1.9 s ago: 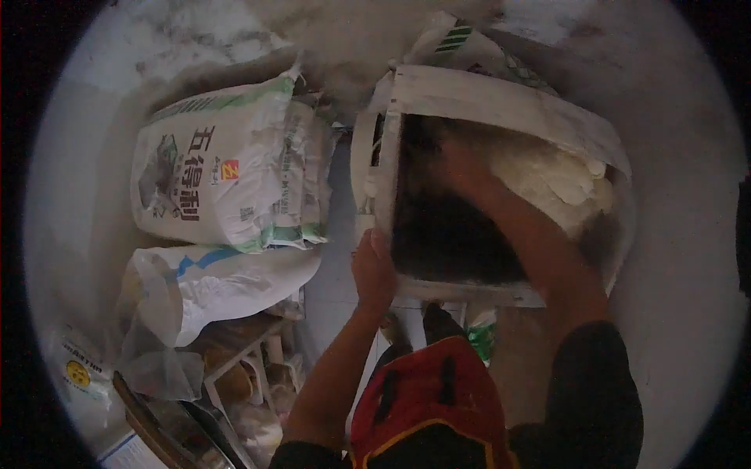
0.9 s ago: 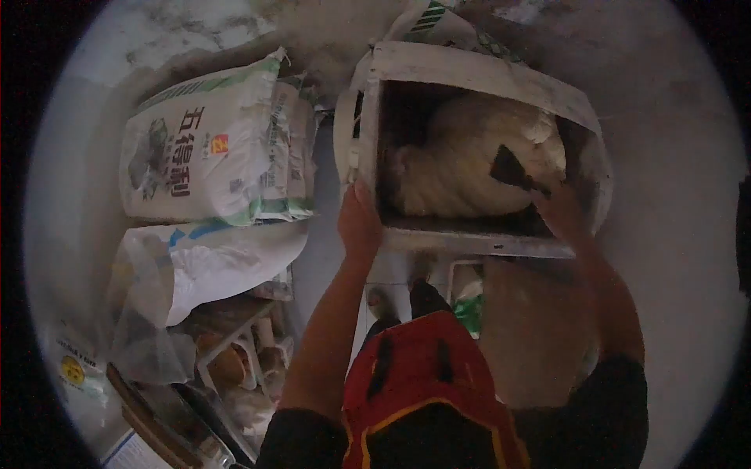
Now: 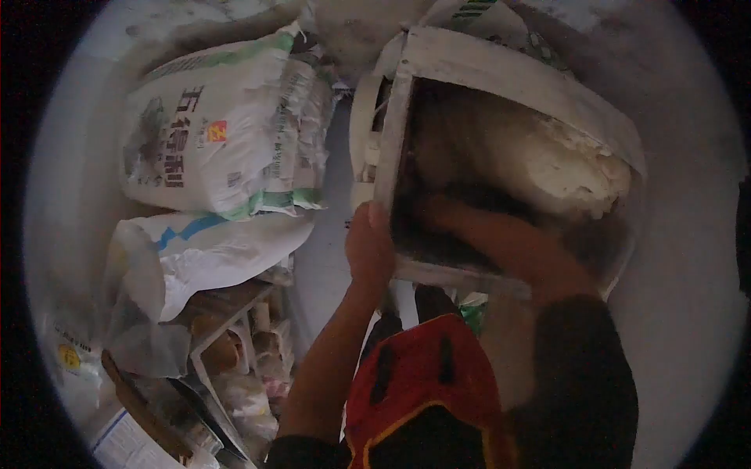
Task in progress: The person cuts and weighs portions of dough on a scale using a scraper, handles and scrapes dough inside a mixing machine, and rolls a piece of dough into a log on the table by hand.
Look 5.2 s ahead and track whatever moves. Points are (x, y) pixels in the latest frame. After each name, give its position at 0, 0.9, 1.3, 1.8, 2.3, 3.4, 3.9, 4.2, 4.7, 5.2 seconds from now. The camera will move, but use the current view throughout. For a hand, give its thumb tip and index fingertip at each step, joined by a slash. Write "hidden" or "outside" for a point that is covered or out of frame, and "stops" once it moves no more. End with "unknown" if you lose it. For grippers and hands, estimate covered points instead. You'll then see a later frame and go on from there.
metal scraper with dark handle: hidden hidden hidden hidden hidden (565, 227) (583, 258) (590, 237) (616, 270) (644, 276)
left hand: (377, 210)/(376, 210) (370, 207)/(375, 210) (374, 210)/(377, 214) (371, 207)/(375, 213) (374, 209)/(377, 208) (376, 209)/(379, 209) (381, 209)/(380, 206) (373, 209)/(377, 209) (383, 217)/(375, 209) (546, 192)/(536, 176)
right hand: (419, 218)/(411, 210) (574, 258)/(572, 255) (595, 262)/(586, 251) (558, 244)/(552, 239) (583, 240)/(579, 236) (582, 251)/(583, 235) (601, 283)/(607, 266) (610, 274)/(620, 272) (602, 300)/(606, 305) (621, 322)/(624, 319)

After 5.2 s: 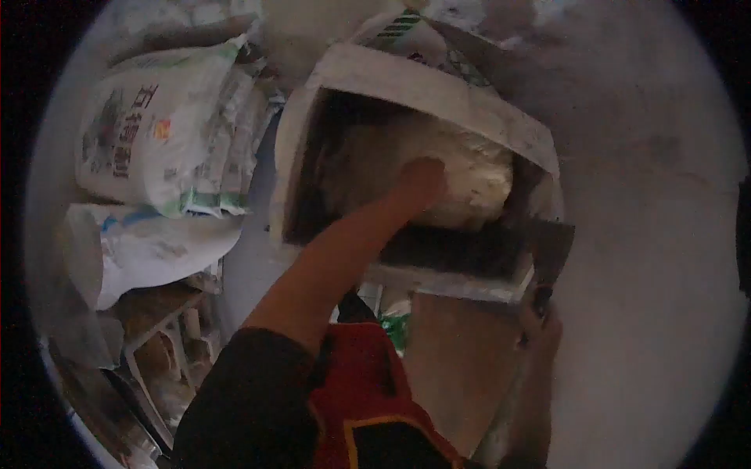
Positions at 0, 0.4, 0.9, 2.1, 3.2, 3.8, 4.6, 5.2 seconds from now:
metal scraper with dark handle: (548, 260) (554, 244) (496, 175) (301, 71) (236, 99) (220, 164) (535, 223) (587, 331)
metal flour scoop: hidden hidden (75, 151) (68, 298) (128, 248) (93, 273) (109, 281) (387, 241)
left hand: (442, 189)/(432, 175) (437, 190)/(432, 178) (78, 252)/(78, 249) (69, 304)/(74, 301) (153, 240)/(142, 230) (109, 277)/(112, 284) (158, 352)/(157, 338) (333, 291)/(337, 276)
right hand: (526, 306)/(531, 304) (532, 302)/(542, 291) (478, 238)/(484, 232) (296, 151)/(315, 127) (232, 214)/(244, 185) (218, 235)/(244, 204) (479, 311)/(483, 296) (540, 372)/(538, 364)

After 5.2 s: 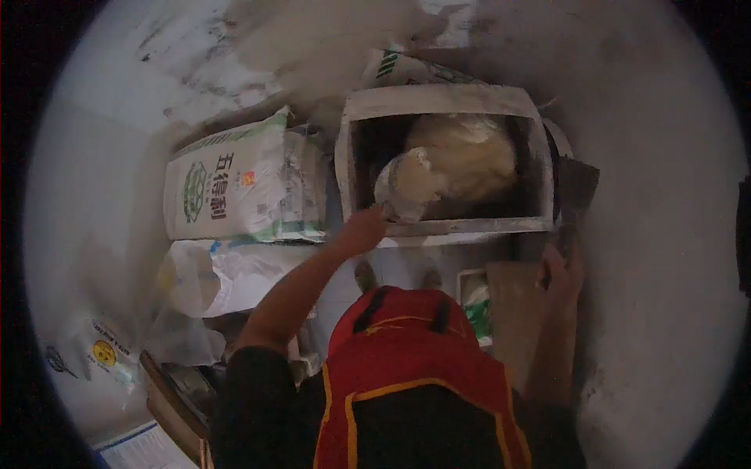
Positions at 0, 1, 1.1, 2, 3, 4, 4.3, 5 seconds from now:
metal scraper with dark handle: (575, 199) (576, 206) (573, 205) (543, 194) (348, 141) (565, 252) (577, 271) (525, 271)
metal flour scoop: (406, 185) (389, 170) (395, 175) (417, 170) (185, 276) hidden hidden hidden
left hand: (383, 229)/(386, 222) (360, 207)/(361, 199) (359, 209)/(361, 197) (391, 203)/(400, 185) (187, 289)/(186, 286) (467, 172)/(470, 145) (461, 163)/(466, 144) (334, 243)/(331, 235)
right hand: (550, 247)/(551, 245) (553, 255)/(552, 254) (549, 254)/(550, 251) (522, 259)/(531, 244) (354, 189)/(367, 177) (534, 284)/(542, 280) (545, 300)/(552, 294) (497, 300)/(507, 299)

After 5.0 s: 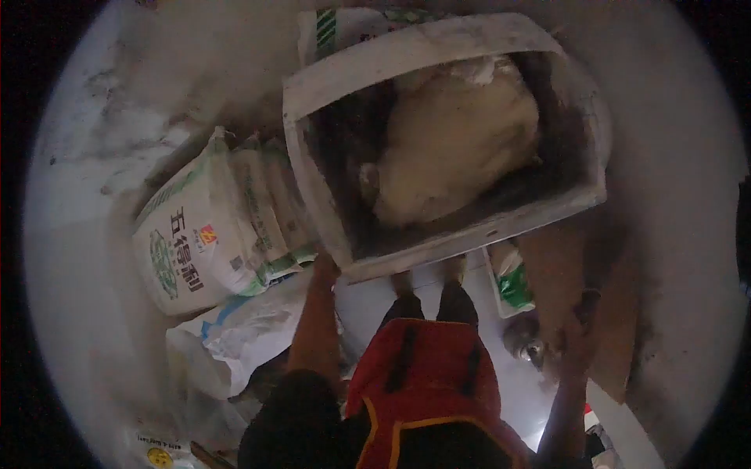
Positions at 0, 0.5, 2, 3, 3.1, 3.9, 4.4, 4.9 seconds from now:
metal scraper with dark handle: (596, 272) (571, 295) (583, 342) (543, 423) (547, 412) (496, 444) (442, 418) (474, 182)
left hand: (338, 258)/(332, 249) (360, 254)/(355, 247) (335, 302)/(332, 299) (359, 382)/(361, 378) (371, 401)/(376, 396) (490, 453)/(496, 443) (436, 436)/(424, 421) (455, 224)/(432, 201)
right hand: (569, 319)/(577, 310) (537, 340)/(548, 327) (538, 389)/(545, 381) (525, 442)/(529, 433) (530, 433)/(532, 426) (495, 462)/(500, 441) (539, 420)/(546, 405) (543, 391)/(549, 378)

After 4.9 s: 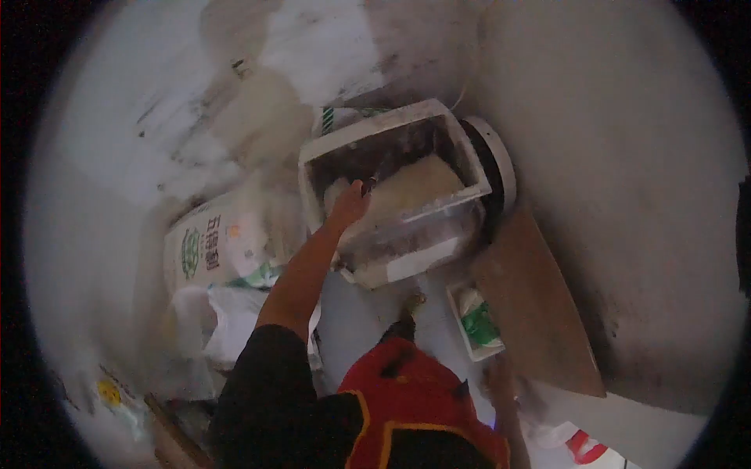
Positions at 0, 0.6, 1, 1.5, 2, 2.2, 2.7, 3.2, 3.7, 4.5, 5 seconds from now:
metal scraper with dark handle: (378, 174) (431, 208) (420, 315) (315, 354) (220, 316) (200, 263) hidden hidden hidden hidden hidden
left hand: (369, 194)/(359, 187) (431, 245)/(420, 236) (416, 339)/(417, 342) (329, 387)/(335, 370) (295, 437)/(296, 429) (342, 458)/(345, 458) outside outside unknown
right hand: (489, 365)/(495, 354) (512, 351)/(517, 345) (498, 372)/(499, 359) (347, 418)/(346, 404) (243, 354)/(248, 346) (209, 281)/(212, 275) (262, 463)/(260, 460) outside unknown

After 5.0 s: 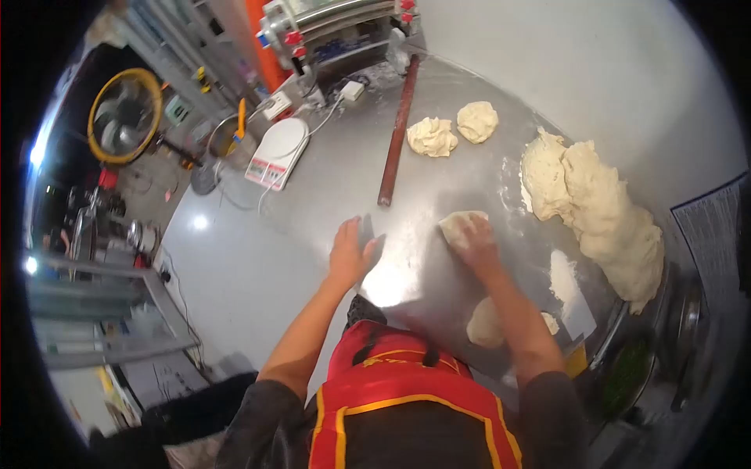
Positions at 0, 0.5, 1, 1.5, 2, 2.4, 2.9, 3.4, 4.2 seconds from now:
small dough portion: (432, 137) (432, 137) (439, 132) (429, 111) stops
small dough portion: (462, 229) (517, 126) (516, 110) stops
small dough portion: (486, 324) (486, 324) (486, 324) (486, 324) (499, 305) (465, 143) (446, 135) stops
small dough portion: (547, 324) (547, 324) (547, 324) (547, 324) (547, 324) (547, 324) (524, 313) (456, 246) (427, 195)
left hand: (377, 242)/(359, 217) (340, 170)/(338, 147) (432, 154)/(441, 122) (428, 106)/(425, 96) (456, 220)/(460, 211) (470, 153)/(468, 139) (497, 266)/(502, 251) (463, 236)/(464, 221) (429, 194)/(429, 180)
right hand: (457, 243)/(466, 214) (512, 117)/(527, 116) (460, 121)/(479, 103) (485, 148)/(506, 139) (499, 293)/(518, 298) (508, 288)/(551, 287) (512, 323)/(533, 318) (544, 285)/(564, 282) (434, 256)/(446, 240)

